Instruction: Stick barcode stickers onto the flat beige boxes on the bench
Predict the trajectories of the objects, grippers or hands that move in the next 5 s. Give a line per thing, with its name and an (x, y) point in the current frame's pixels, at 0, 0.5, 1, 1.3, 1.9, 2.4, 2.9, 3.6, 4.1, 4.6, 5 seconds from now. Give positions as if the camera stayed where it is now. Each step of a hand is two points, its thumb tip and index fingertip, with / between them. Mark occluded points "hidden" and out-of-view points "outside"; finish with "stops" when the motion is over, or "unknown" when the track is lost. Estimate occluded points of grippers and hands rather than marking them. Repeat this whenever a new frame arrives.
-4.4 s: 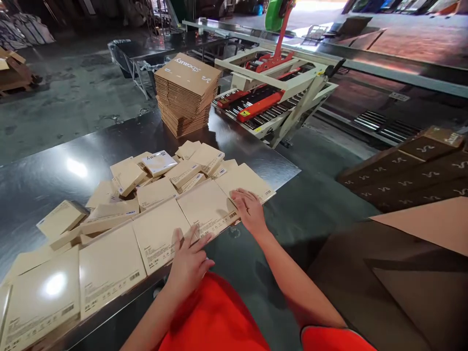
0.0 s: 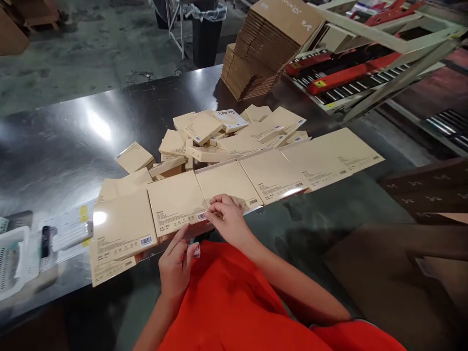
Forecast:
barcode sticker strip: (196, 252) (193, 251) (194, 250) (199, 249) (261, 226) (263, 232) (258, 235) (255, 230) (278, 225) (312, 214) (313, 211)
barcode sticker: hidden hidden hidden hidden (267, 223) (263, 203) (254, 204) stops
left hand: (192, 244)/(195, 248) (190, 244)/(193, 252) (190, 243)/(193, 250) (193, 243)/(199, 247) (261, 228)/(259, 229) (259, 226)/(261, 232) (254, 225)/(256, 238) (251, 223)/(253, 232) (272, 222)/(277, 228) (309, 213)/(304, 216) (312, 210)/(309, 216)
right hand: (207, 212)/(209, 218) (205, 211)/(208, 217) (202, 210)/(210, 212) (213, 214)/(212, 213) (270, 224)/(270, 226) (264, 203)/(267, 207) (258, 202)/(260, 209) (251, 203)/(265, 206) (296, 223)/(287, 210) (322, 211)/(321, 213) (323, 209)/(321, 211)

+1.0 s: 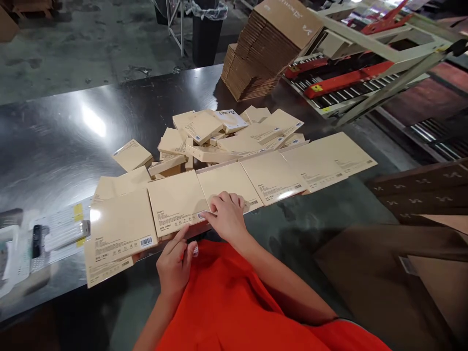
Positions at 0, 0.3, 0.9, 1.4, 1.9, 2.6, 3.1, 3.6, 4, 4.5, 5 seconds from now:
barcode sticker strip: (195, 251) (202, 250) (264, 227) (265, 233) (259, 235) (256, 231) (280, 225) (313, 216) (314, 213) (311, 222) (306, 223)
barcode sticker: hidden hidden (270, 224) (264, 203) (255, 204) stops
barcode sticker: hidden hidden hidden hidden hidden hidden hidden (318, 212) (318, 209) (313, 186) (302, 189)
left hand: (192, 243)/(194, 250) (195, 244)/(201, 248) (264, 229)/(262, 230) (260, 227)/(263, 233) (256, 225)/(257, 238) (252, 224)/(254, 232) (274, 222)/(279, 229) (310, 214)/(304, 217) (312, 211)/(309, 217) (306, 213)/(307, 224) (304, 213)/(302, 224)
right hand: (204, 210)/(212, 212) (216, 214)/(215, 214) (273, 225)/(273, 227) (265, 203)/(268, 208) (259, 202)/(261, 209) (252, 203)/(266, 206) (298, 224)/(289, 211) (323, 212)/(322, 214) (323, 210)/(321, 212) (315, 185)/(316, 190) (305, 187)/(307, 192)

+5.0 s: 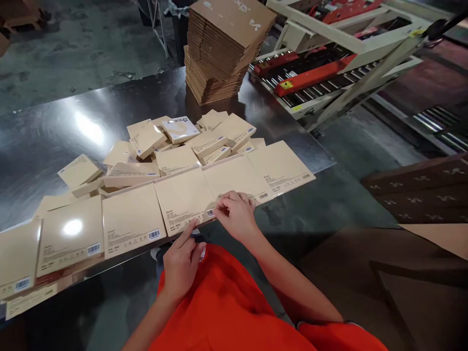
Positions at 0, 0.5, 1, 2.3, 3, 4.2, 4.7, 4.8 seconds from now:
barcode sticker strip: (202, 253) (201, 255) (194, 258) (268, 231) (266, 232) (305, 210) hidden hidden
barcode sticker: hidden hidden hidden hidden hidden (305, 206) (316, 178) (315, 179)
left hand: (200, 242)/(200, 254) (200, 243)/(198, 256) (185, 252)/(194, 258) (265, 222)/(265, 232) (264, 223)/(263, 233) (304, 212)/(304, 222) (311, 213)/(301, 222) (309, 212)/(300, 221)
right hand: (218, 208)/(219, 214) (211, 209)/(219, 208) (203, 255)/(203, 237) (271, 197)/(274, 203) (260, 198)/(273, 201) (320, 206)/(310, 211) (322, 172)/(320, 178) (320, 174)/(319, 180)

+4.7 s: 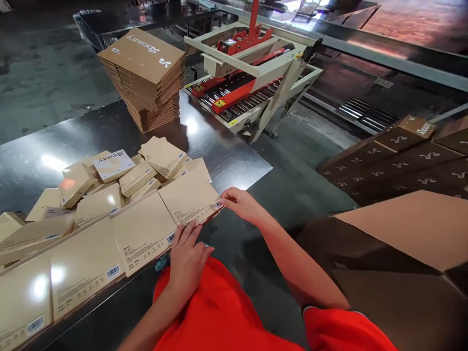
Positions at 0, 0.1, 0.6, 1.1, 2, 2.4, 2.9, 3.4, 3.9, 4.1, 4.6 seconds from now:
barcode sticker strip: hidden hidden hidden hidden (131, 295) (115, 266) (89, 278) (105, 286) (146, 262) (165, 257) (176, 251)
flat beige box: (85, 264) (85, 264) (85, 264) (85, 264) (93, 250) (83, 217) (50, 194) stops
flat beige box: (144, 230) (144, 230) (144, 230) (144, 230) (141, 218) (131, 192) (90, 183) stops
flat beige box: (190, 197) (190, 197) (190, 197) (190, 197) (184, 184) (177, 173) (133, 170) stops
barcode sticker: (171, 237) (171, 237) (171, 237) (171, 237) (162, 223) (151, 197) hidden hidden hidden hidden hidden
barcode sticker: (218, 204) (217, 204) (216, 205) (217, 205) (206, 190) (194, 174) hidden hidden hidden hidden hidden
barcode sticker: hidden hidden hidden hidden hidden hidden hidden hidden (145, 260) (160, 250) (174, 247)
left hand: (212, 244)/(206, 255) (210, 243)/(205, 254) (208, 244)/(206, 253) (207, 244)/(205, 255) (131, 279)/(127, 294) (117, 245)/(111, 261) (80, 256)/(89, 258) (98, 279)/(113, 283) (148, 261)/(153, 266) (161, 254)/(158, 274) (177, 251)/(177, 265)
right hand: (221, 198)/(223, 203) (220, 200)/(222, 205) (219, 201)/(223, 206) (220, 200)/(223, 199) (181, 216)/(168, 206) (161, 197)/(155, 184) (154, 177)/(149, 168) (98, 287)/(105, 274) (150, 259)/(153, 259) (169, 242)/(172, 248) (176, 246)/(182, 249)

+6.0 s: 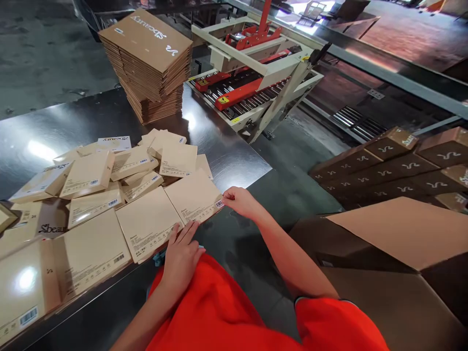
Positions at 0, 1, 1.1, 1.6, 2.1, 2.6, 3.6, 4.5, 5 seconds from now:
barcode sticker strip: (201, 249) (169, 251) (168, 256) (169, 264) (171, 264) (171, 264) (95, 314) (101, 305) (100, 304)
barcode sticker: hidden hidden (168, 252) (165, 249) (175, 228) stops
left hand: (201, 245)/(198, 256) (168, 251)/(171, 247) (168, 256)/(168, 246) (163, 258)/(167, 270) (167, 255)/(168, 271) (168, 256)/(168, 270) (97, 316)/(103, 306) (98, 295)/(98, 313) (97, 295)/(97, 312)
right hand: (223, 200)/(229, 206) (172, 255)/(171, 249) (171, 255)/(169, 248) (173, 242)/(175, 248) (179, 224)/(182, 230) (177, 224)/(183, 229) (98, 313)/(99, 304) (127, 249)/(130, 255) (126, 251)/(129, 255)

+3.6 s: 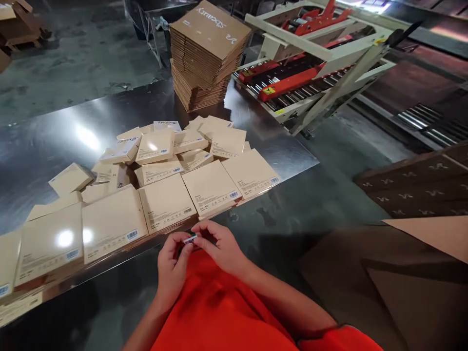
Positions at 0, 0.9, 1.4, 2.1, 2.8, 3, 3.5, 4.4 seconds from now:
barcode sticker strip: (189, 240) (180, 242) (180, 242) (180, 241) (195, 227) (199, 223) (185, 202) (187, 210)
flat beige box: (167, 202) (167, 202) (167, 202) (167, 202) (167, 200) (167, 200) (158, 183) (145, 167)
flat beige box: (211, 188) (211, 188) (211, 188) (211, 188) (209, 188) (210, 187) (198, 164) (190, 161)
flat beige box: (250, 173) (250, 173) (250, 173) (250, 173) (252, 167) (252, 166) (248, 150) (228, 139)
barcode sticker: hidden (189, 209) (188, 211) (189, 210) (188, 211) (191, 211) (180, 186) (165, 171)
left hand: (190, 242)/(190, 238) (178, 234)/(177, 247) (178, 234)/(176, 247) (176, 234)/(175, 247) (196, 218)/(193, 223) (198, 216)/(197, 221) (181, 195)/(182, 203) (186, 198)/(183, 207)
right hand: (195, 237)/(192, 233) (194, 207)/(196, 212) (192, 209)/(194, 213) (197, 204)/(196, 204) (232, 203)/(221, 187) (234, 201)/(226, 187) (222, 162)/(216, 161) (214, 154)/(207, 155)

